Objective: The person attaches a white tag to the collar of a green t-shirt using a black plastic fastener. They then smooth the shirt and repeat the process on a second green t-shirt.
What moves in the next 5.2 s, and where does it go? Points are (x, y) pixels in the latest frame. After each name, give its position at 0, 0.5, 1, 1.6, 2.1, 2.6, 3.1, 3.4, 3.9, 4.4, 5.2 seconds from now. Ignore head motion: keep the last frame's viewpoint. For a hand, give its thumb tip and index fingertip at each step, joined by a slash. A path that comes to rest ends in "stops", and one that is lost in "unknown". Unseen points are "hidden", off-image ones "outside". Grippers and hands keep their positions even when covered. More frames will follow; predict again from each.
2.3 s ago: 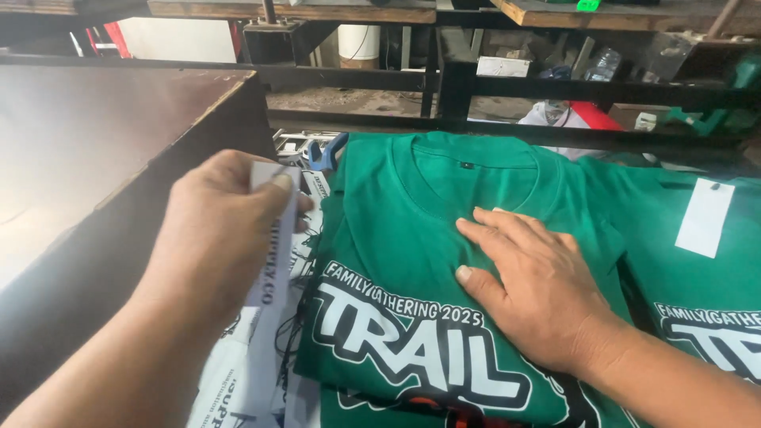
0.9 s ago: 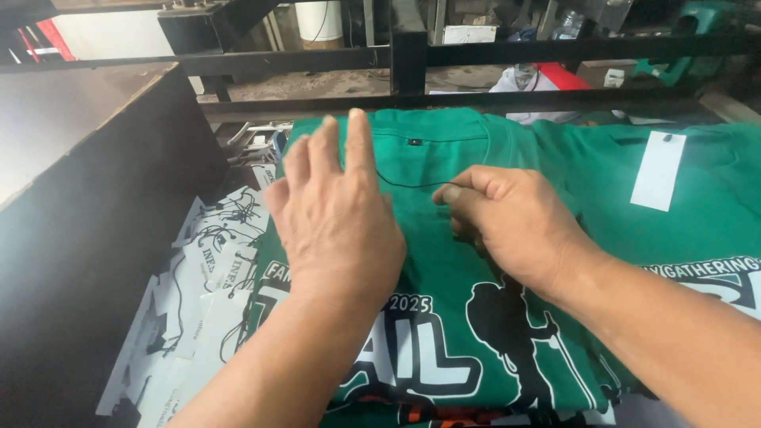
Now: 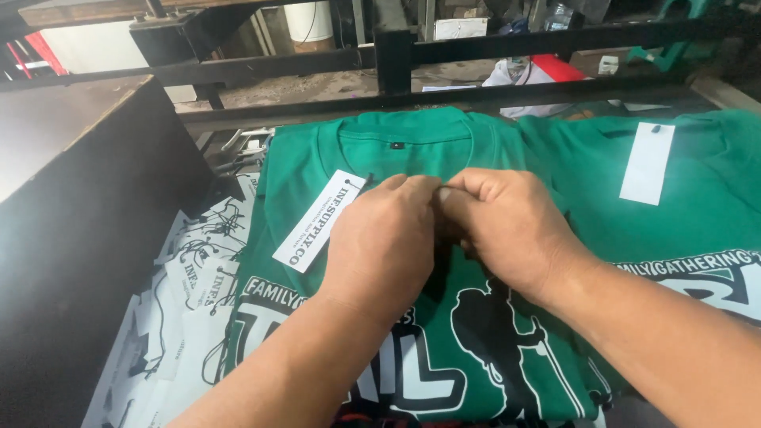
white hang tag with black string fastener: (319, 221) (336, 199) hidden hidden (332, 224) (304, 193) (275, 262) (281, 264) (273, 270) (274, 266) (278, 265)
left hand: (416, 213)/(423, 215) (423, 207)/(422, 204) (413, 93)/(405, 96) (409, 127)/(405, 123) (409, 130)/(420, 134) (418, 168)/(430, 180) (394, 184)/(401, 194) (406, 197)/(402, 196) (380, 191)/(387, 196) (391, 210)/(388, 169) (410, 206)/(411, 221)
right hand: (434, 192)/(449, 230) (373, 339)/(337, 366) (405, 223)/(281, 279) (374, 250)/(293, 271) (368, 278)/(296, 303) (458, 166)/(448, 127) (445, 187)/(437, 192) (445, 186)/(447, 201) (446, 186)/(454, 206) (446, 186)/(452, 205) (423, 193)/(440, 217)

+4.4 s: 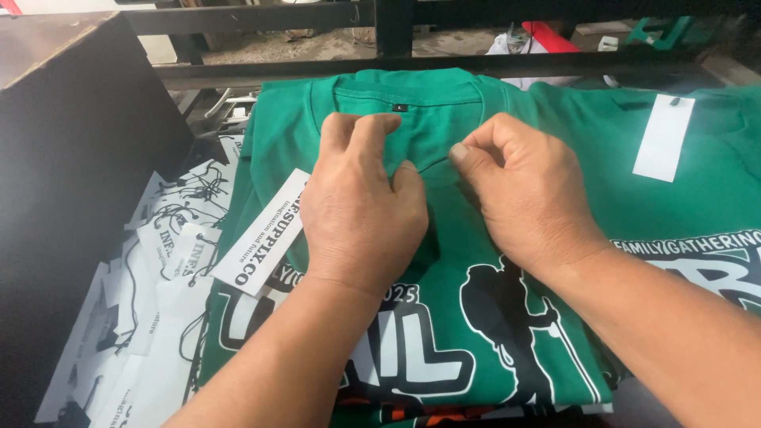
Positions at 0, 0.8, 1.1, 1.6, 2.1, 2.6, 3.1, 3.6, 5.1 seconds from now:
white hang tag with black string fastener: (264, 232) (268, 230) (265, 232) (265, 232) (266, 230) (270, 232) hidden hidden (282, 198)
left hand: (397, 172)/(395, 126) (419, 168)/(420, 185) (423, 163)/(416, 182) (431, 165)/(428, 177) (424, 165)/(425, 183) (411, 165)/(407, 176) (377, 93)/(376, 99) (374, 100)/(371, 110) (390, 99)/(392, 107)
right hand: (459, 149)/(464, 170) (436, 153)/(452, 182) (443, 159)/(449, 179) (441, 152)/(454, 180) (436, 161)/(449, 183) (455, 175)/(432, 156) (454, 179)/(432, 161) (448, 176)/(429, 163) (411, 86)/(412, 98)

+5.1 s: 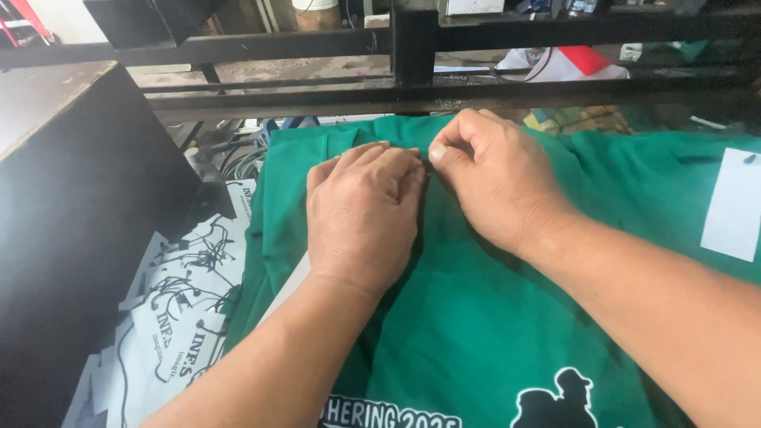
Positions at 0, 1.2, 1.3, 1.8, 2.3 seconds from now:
white hang tag with black string fastener: (291, 287) (298, 297) (296, 330) (300, 366) (292, 349)
left hand: (417, 170)/(419, 176) (418, 185)/(409, 196) (420, 205)/(415, 214) (437, 231)/(432, 230) (428, 231)/(431, 237)
right hand: (442, 150)/(441, 163) (448, 193)/(437, 165) (454, 210)/(442, 182) (470, 243)/(449, 196) (433, 255)/(438, 250)

